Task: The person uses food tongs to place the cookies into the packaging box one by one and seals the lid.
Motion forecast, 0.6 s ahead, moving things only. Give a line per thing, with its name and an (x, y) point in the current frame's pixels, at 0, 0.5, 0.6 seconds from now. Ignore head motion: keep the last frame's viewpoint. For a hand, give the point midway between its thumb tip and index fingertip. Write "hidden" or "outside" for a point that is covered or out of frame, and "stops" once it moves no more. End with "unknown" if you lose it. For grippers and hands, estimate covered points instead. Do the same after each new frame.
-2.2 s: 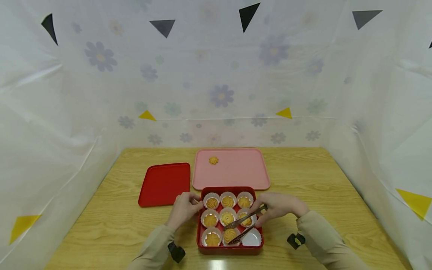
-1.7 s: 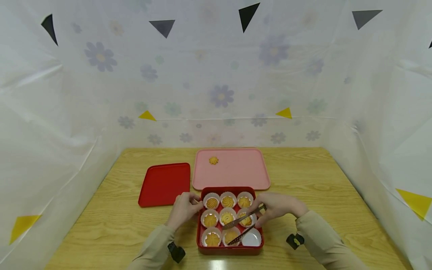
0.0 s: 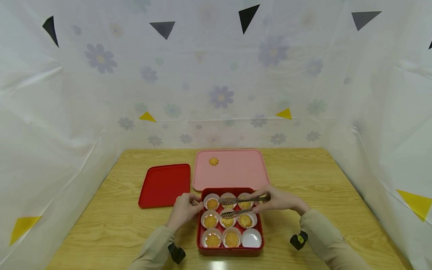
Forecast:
metal food tongs: (243, 205) (243, 180) (243, 175)
right hand: (252, 206) (250, 184) (249, 178)

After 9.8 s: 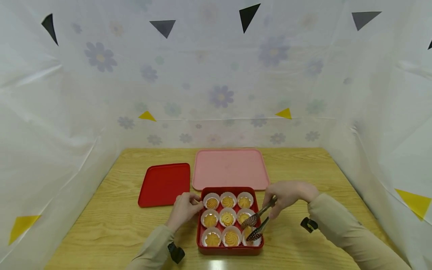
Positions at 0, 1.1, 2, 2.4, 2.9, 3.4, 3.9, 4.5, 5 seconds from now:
metal food tongs: (259, 219) (251, 224) (252, 224) (249, 225) (251, 225) (254, 227) (252, 224) (253, 189) (280, 179)
golden swirl cookie: (248, 232) (248, 231) (252, 230) (247, 230) (247, 233) (247, 240) stops
right hand: (270, 219) (257, 220) (256, 217) (253, 224) (258, 219) (261, 220) (261, 219) (259, 194) (286, 186)

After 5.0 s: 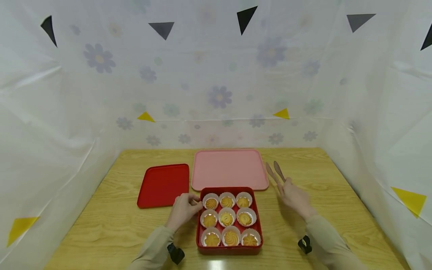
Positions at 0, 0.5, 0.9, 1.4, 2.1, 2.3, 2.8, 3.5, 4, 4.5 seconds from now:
metal food tongs: (279, 178) (282, 184) stops
red square box lid: (164, 186) (164, 186) (164, 186) (164, 186) (164, 186) (164, 186) (164, 186) (165, 185) (166, 181) (174, 169)
left hand: (204, 204) (204, 204) (204, 204) (204, 204) (180, 183) (163, 176) (141, 181) (144, 185) (142, 180) (150, 169)
right hand: (285, 186) (289, 189) (289, 192) (288, 188) (277, 181) (274, 180) (270, 182) (268, 185) stops

